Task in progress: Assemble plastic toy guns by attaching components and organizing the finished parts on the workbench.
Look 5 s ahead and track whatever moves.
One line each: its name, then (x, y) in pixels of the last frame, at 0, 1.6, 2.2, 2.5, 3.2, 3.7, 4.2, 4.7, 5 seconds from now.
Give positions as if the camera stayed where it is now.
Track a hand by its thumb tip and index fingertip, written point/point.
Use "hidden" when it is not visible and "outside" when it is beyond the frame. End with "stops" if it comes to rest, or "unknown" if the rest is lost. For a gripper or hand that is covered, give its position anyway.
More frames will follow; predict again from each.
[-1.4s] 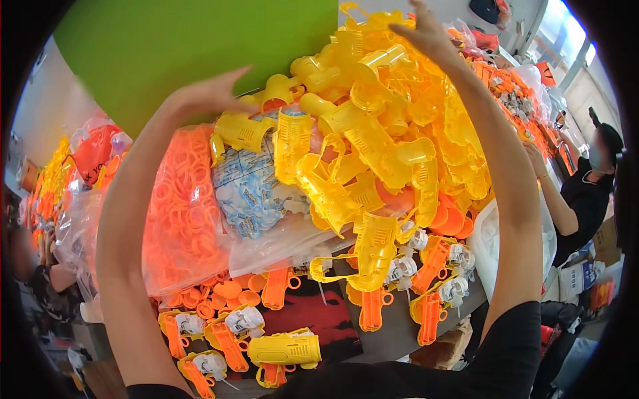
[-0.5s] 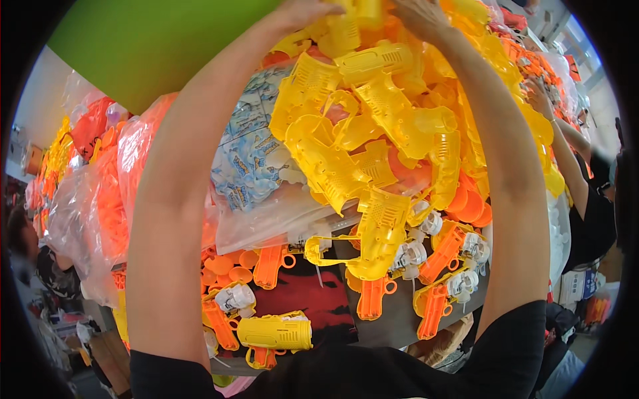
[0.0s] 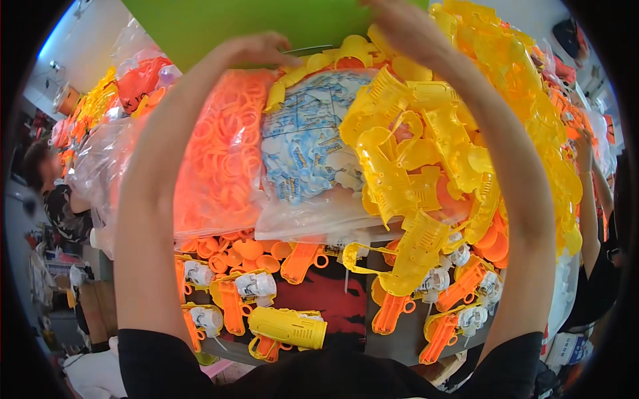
heap of yellow plastic gun shells: (454, 115) (468, 135) (492, 140) (484, 126) (552, 257) (552, 257) (558, 189) (532, 135) (523, 141)
yellow gun shell half: (414, 251) (414, 251) (414, 251) (414, 251) (416, 251) (380, 162) (398, 55) hidden hidden
yellow gun shell half: (484, 199) (484, 199) (484, 199) (484, 199) (479, 222) (473, 193) (466, 106) hidden hidden
left hand: (300, 63)/(294, 47) (411, 42)/(398, 33) (403, 96)/(398, 81) (424, 13)/outside (400, 240)/(405, 213) (365, 168)/(366, 133) (388, 82)/(352, 41) (449, 89)/(417, 32) (473, 50)/outside
right hand: (376, 22)/(364, 6) (482, 32)/(471, 5) (460, 136)/(454, 92) (459, 44)/(460, 17) (482, 212)/(491, 182) (476, 215)/(494, 191) (460, 125)/(485, 105) (458, 126)/(465, 89) (476, 90)/(487, 65)

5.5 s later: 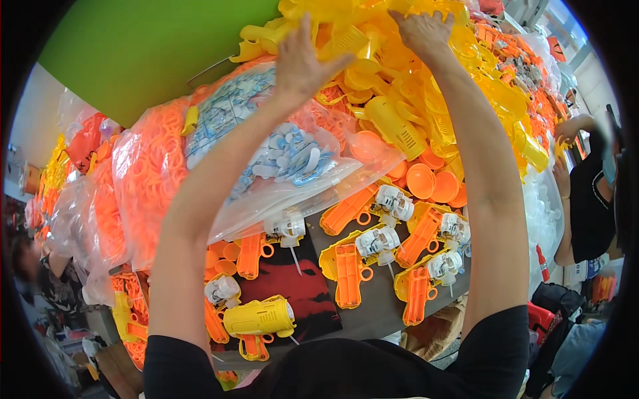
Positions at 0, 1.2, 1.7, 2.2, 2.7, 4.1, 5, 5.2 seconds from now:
heap of yellow plastic gun shells: (419, 70) (435, 70) (435, 70) (435, 70) (418, 58) (488, 220) stops
yellow gun shell half with solid grip: hidden (337, 54) (251, 105) (190, 122) (205, 122) stops
yellow gun shell half: (258, 317) (258, 317) (258, 317) (258, 317) (258, 317) (258, 317) (219, 303) (214, 251)
yellow gun shell half: hidden hidden hidden hidden hidden (274, 264) (301, 227) (305, 229)
left hand: (346, 57)/(304, 13) (324, 75)/(316, 34) (240, 113)/(244, 93) (248, 112)/(241, 85) (281, 136)/(279, 115) (190, 299)/(167, 252) (232, 320)/(207, 283) (228, 275)/(199, 229)
right hand: (393, 24)/(410, 17) (370, 23)/(370, 30) (381, 117)/(375, 128) (367, 103)/(373, 99) (389, 28)/(392, 27) (301, 283)/(291, 252) (330, 258)/(349, 229) (323, 308)/(316, 306)

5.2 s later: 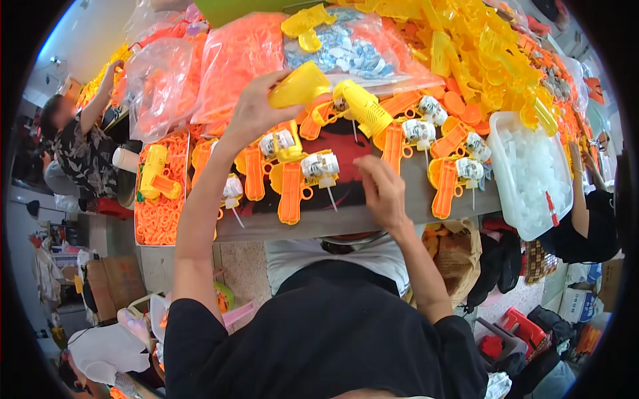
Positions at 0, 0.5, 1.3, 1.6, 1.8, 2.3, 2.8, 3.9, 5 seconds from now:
yellow gun shell half: (298, 88) (386, 43) hidden hidden hidden hidden hidden hidden (367, 52)
yellow gun shell half: (363, 107) (363, 107) (284, 160) (317, 167) (318, 170) (317, 172) (317, 173) (321, 188) (338, 172)
yellow and orange toy gun body: (298, 180) (298, 180) (296, 187) (293, 195) (294, 196) (298, 196) (298, 195) (318, 191) (320, 180)
left hand: (301, 109)/(290, 74) (377, 62)/(394, 33) (284, 179)/(290, 140) (308, 181)/(317, 148) (310, 183)/(323, 150) (307, 186)/(319, 155) (306, 191)/(319, 156) (318, 207)/(307, 161) (340, 197)/(325, 157)
right hand: (367, 170)/(363, 160) (361, 184)/(354, 174) (339, 177)/(333, 135) (339, 183)/(337, 137) (337, 184)/(337, 139) (338, 186)/(335, 143) (337, 187)/(333, 145) (341, 212)/(340, 165) (333, 192)/(334, 147)

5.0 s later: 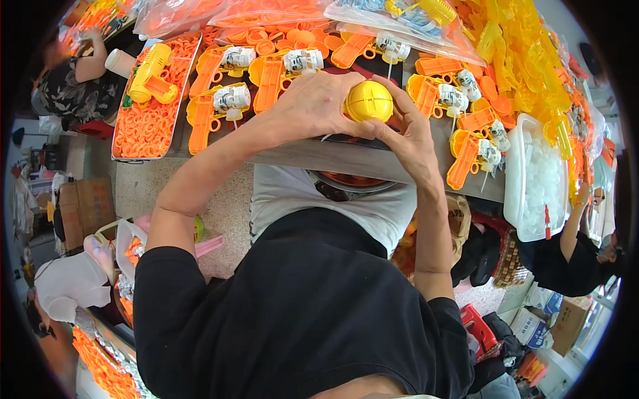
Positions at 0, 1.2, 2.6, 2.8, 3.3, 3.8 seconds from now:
yellow gun shell half: (369, 108) (376, 101) (309, 61) (303, 65) (290, 85) (307, 63)
yellow and orange toy gun body: (369, 102) (376, 94) (323, 71) (318, 75) (310, 86) (317, 76)
left hand: (368, 133)/(359, 88) (378, 129)/(363, 81) (333, 97)/(321, 49) (325, 99)/(315, 53) (309, 111)/(307, 39) (317, 94)/(293, 48)
right hand: (363, 126)/(373, 80) (369, 112)/(375, 73) (367, 127)/(375, 90) (363, 118)/(365, 93) (368, 126)/(372, 94) (375, 114)/(367, 102)

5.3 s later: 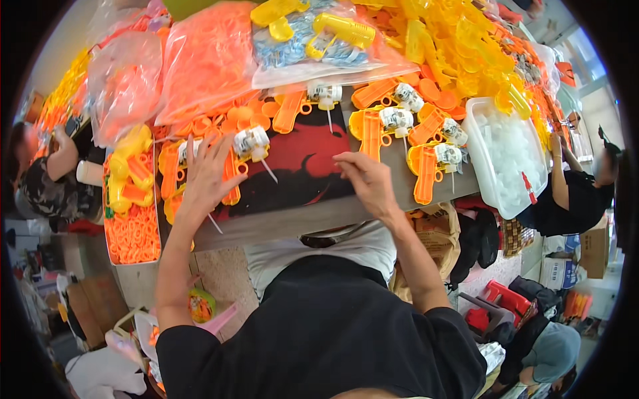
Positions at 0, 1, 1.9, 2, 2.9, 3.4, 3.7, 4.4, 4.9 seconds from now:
yellow gun shell half: (344, 30) (301, 132) (287, 170) (288, 171) (290, 174) (294, 176) (293, 173) (304, 188) (287, 181)
yellow and orange toy gun body: (236, 160) (294, 176) (274, 196) (275, 196) (277, 197) (276, 197) (274, 195) (308, 183) (287, 177)
left hand: (242, 177)/(231, 133) (304, 160)/(308, 115) (282, 187)/(296, 155) (282, 188)/(296, 156) (283, 190)/(297, 156) (279, 193)/(299, 156) (280, 191)/(300, 151) (295, 206)/(287, 145) (288, 198)/(278, 159)
right hand: (344, 161)/(338, 153) (342, 134)/(336, 119) (311, 188)/(311, 142) (312, 188)/(311, 143) (314, 188)/(310, 146) (314, 189)/(311, 145) (314, 189)/(311, 142) (326, 207)/(321, 162) (297, 197)/(295, 142)

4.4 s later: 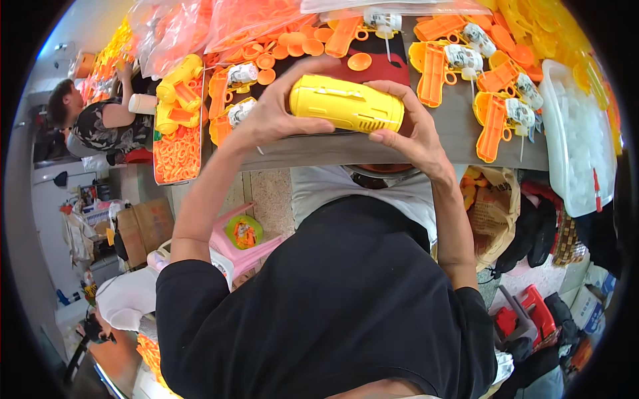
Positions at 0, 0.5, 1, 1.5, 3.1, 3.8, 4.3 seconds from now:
yellow gun shell half: (346, 110) (329, 99) (295, 55) (267, 64) (157, 147) stops
yellow and orange toy gun body: (346, 100) (323, 92) (304, 65) (280, 68) (165, 148) stops
yellow and orange toy gun body: (228, 122) (228, 122) (228, 122) (228, 122) (248, 115) (342, 96) (342, 96)
left hand: (333, 126)/(330, 62) (328, 119)/(319, 77) (313, 97)/(303, 52) (297, 89)/(293, 54) (267, 138)/(267, 100) (358, 125)/(373, 81) (338, 118)/(343, 75)
right hand: (370, 133)/(370, 85) (339, 119)/(340, 60) (346, 96)/(353, 43) (338, 104)/(338, 73) (385, 36)/(380, 27) outside outside

